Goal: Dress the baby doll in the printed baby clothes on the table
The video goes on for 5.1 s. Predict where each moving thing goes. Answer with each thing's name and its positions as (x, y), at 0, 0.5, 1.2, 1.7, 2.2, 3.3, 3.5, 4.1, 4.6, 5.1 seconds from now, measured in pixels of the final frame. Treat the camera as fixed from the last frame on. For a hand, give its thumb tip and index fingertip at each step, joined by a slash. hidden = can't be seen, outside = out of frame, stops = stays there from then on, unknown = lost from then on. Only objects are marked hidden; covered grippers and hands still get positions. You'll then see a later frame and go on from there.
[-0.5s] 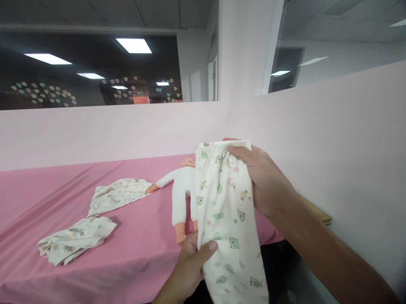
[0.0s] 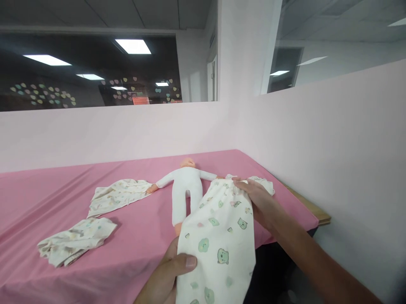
white baby pants with green animal print: (217, 249) (215, 263) (213, 266) (213, 252) (207, 251) (243, 169) stops
white baby shirt with yellow print: (118, 196) (118, 196) (118, 196) (118, 196) (118, 196) (118, 196) (118, 196) (118, 196) (117, 194) (118, 161)
left hand: (197, 260)/(207, 226) (204, 257)/(207, 233) (199, 257)/(209, 238) (192, 216)/(195, 212) (196, 211)/(192, 197) (162, 224)/(170, 218) (164, 224)/(172, 218) (141, 196)/(138, 189) (130, 190)/(132, 188) (97, 143)/(109, 143)
right hand: (233, 183)/(234, 184) (244, 237)/(236, 211) (231, 243)/(216, 225) (230, 218)/(224, 215) unknown

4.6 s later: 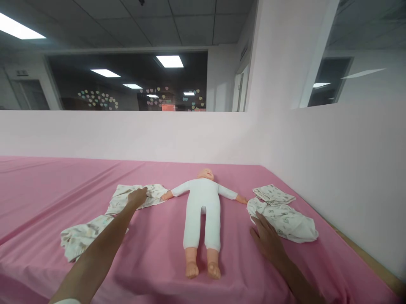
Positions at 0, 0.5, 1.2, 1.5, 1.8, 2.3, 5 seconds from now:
white baby shirt with yellow print: (132, 197) (139, 166) (140, 270) (161, 282) outside outside (163, 202)
left hand: (144, 195)/(147, 192) (123, 146)/(134, 147) (108, 228)/(121, 225) (140, 242)/(155, 236) (178, 280)/(186, 285) (166, 279)/(167, 264) unknown
right hand: (252, 228)/(250, 218) (245, 214)/(244, 205) (189, 276)/(190, 264) (186, 263)/(190, 254) (182, 272)/(187, 278) (190, 269)/(200, 282) (192, 173)/(192, 170)

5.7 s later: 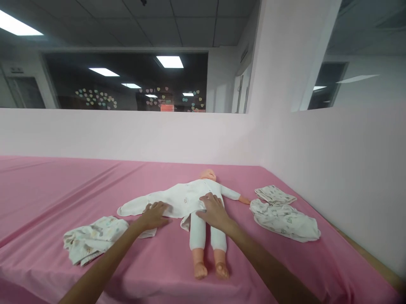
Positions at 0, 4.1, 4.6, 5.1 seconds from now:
white baby shirt with yellow print: (180, 201) hidden hidden (176, 218)

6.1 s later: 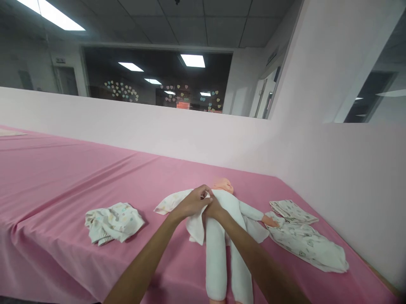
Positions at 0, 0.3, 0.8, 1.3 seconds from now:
white baby shirt with yellow print: (193, 220) (194, 224) (194, 222) (194, 209)
left hand: (214, 199)/(216, 196) (185, 207)/(186, 197) (198, 199)/(195, 204) (210, 180)/(208, 186)

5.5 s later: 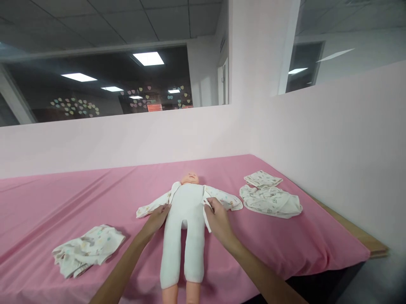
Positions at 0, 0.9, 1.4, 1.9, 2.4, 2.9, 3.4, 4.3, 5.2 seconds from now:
white baby shirt with yellow print: (173, 198) (197, 217) (196, 213) (192, 209) (192, 210) (187, 213) stops
left hand: (171, 205)/(170, 210) (181, 213)/(186, 210) (193, 193)/(190, 188) (183, 186)/(180, 191) (187, 184)/(186, 184) (183, 183)/(184, 183) (184, 182)/(187, 185) (185, 184)/(185, 188) (184, 183)/(186, 184)
right hand: (206, 207)/(202, 207) (203, 189)/(201, 188) (202, 185)/(198, 185) (228, 194)/(232, 195) (203, 184)/(206, 188) (188, 188)/(190, 187) (190, 179)/(189, 183) (186, 180)/(185, 187) (187, 185)/(185, 185)

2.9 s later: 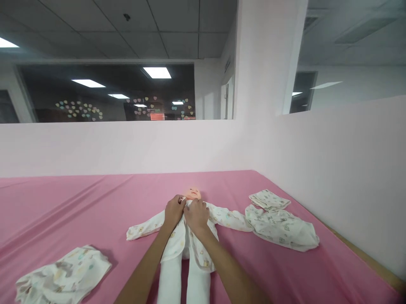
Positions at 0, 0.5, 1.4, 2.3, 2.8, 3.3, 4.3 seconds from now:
white baby shirt with yellow print: (187, 235) (191, 232) (191, 233) (190, 234) (188, 227) stops
left hand: (185, 199)/(186, 198) (186, 198)/(189, 201) (187, 200)/(186, 205) (187, 199)/(188, 201) (183, 214)/(182, 216) (182, 212)/(180, 219) (186, 211)/(188, 215)
right hand: (190, 205)/(192, 204) (193, 195)/(191, 200) (189, 197)/(187, 203) (190, 202)/(187, 201) (196, 214)/(194, 214) (200, 208)/(196, 211) (197, 205)/(193, 205)

